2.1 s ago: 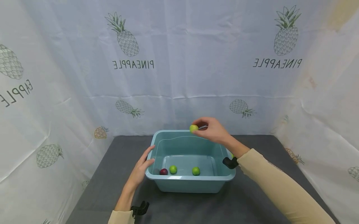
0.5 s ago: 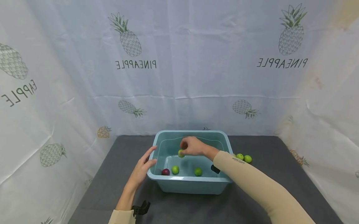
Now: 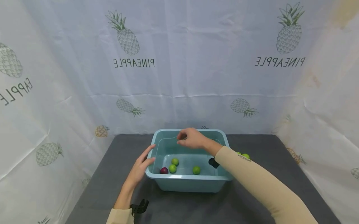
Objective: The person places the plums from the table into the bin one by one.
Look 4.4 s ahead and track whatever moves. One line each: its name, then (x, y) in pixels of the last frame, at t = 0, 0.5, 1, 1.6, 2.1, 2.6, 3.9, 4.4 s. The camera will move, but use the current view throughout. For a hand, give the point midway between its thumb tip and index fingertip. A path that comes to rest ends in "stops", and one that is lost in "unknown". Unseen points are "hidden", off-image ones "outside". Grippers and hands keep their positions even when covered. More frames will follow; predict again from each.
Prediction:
right hand: (177, 143) (183, 136) (199, 134) (225, 135) (241, 137) (247, 145) (249, 157) (249, 158)

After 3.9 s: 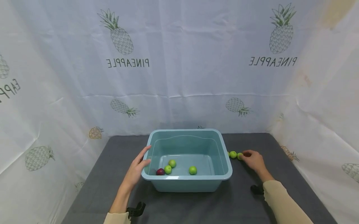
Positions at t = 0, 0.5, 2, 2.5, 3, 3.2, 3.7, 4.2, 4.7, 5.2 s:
green plum: (240, 156) (241, 156) (240, 150) (239, 146) (237, 144) (234, 144) (231, 143) (219, 135) (205, 129) (191, 130)
right hand: (244, 156) (244, 156) (242, 150) (239, 146) (237, 143) (235, 144) (232, 143) (219, 136) (204, 129) (189, 131)

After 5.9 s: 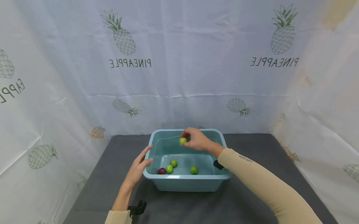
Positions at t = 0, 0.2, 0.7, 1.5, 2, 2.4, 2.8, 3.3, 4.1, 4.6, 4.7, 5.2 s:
green plum: (183, 141) (184, 143) (182, 148) (183, 162) stops
right hand: (180, 142) (181, 144) (179, 149) (186, 134) (202, 127) (217, 126) (226, 128) (235, 136) (236, 148) (235, 154) stops

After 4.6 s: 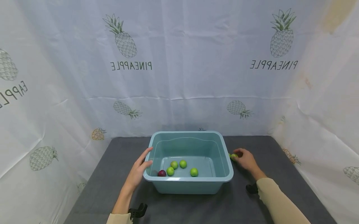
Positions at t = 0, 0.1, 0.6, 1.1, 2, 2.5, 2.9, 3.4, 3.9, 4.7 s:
green plum: (234, 157) (234, 157) (234, 156) (236, 154) (235, 149) (233, 142) (231, 140) (227, 136) (218, 133) (199, 131)
right hand: (235, 157) (235, 157) (236, 157) (237, 155) (237, 149) (235, 143) (232, 140) (228, 136) (219, 134) (198, 131)

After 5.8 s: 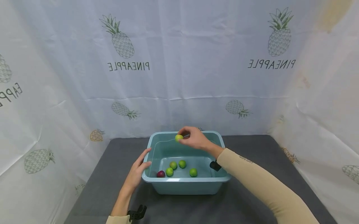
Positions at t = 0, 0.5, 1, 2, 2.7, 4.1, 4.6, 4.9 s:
green plum: (179, 138) (178, 146) (178, 156) hidden hidden hidden hidden hidden
right hand: (178, 139) (176, 147) (175, 153) (188, 128) (209, 127) (227, 146) (227, 154) (227, 156)

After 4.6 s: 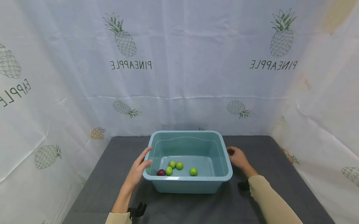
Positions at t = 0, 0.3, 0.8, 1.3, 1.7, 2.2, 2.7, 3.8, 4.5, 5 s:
green plum: (229, 156) (229, 156) (230, 152) (230, 145) (230, 142) (228, 139) (220, 133) (190, 128) (181, 139) (180, 148)
right hand: (227, 154) (228, 156) (229, 152) (230, 145) (230, 142) (227, 139) (218, 134) (187, 130) (177, 141) (177, 150)

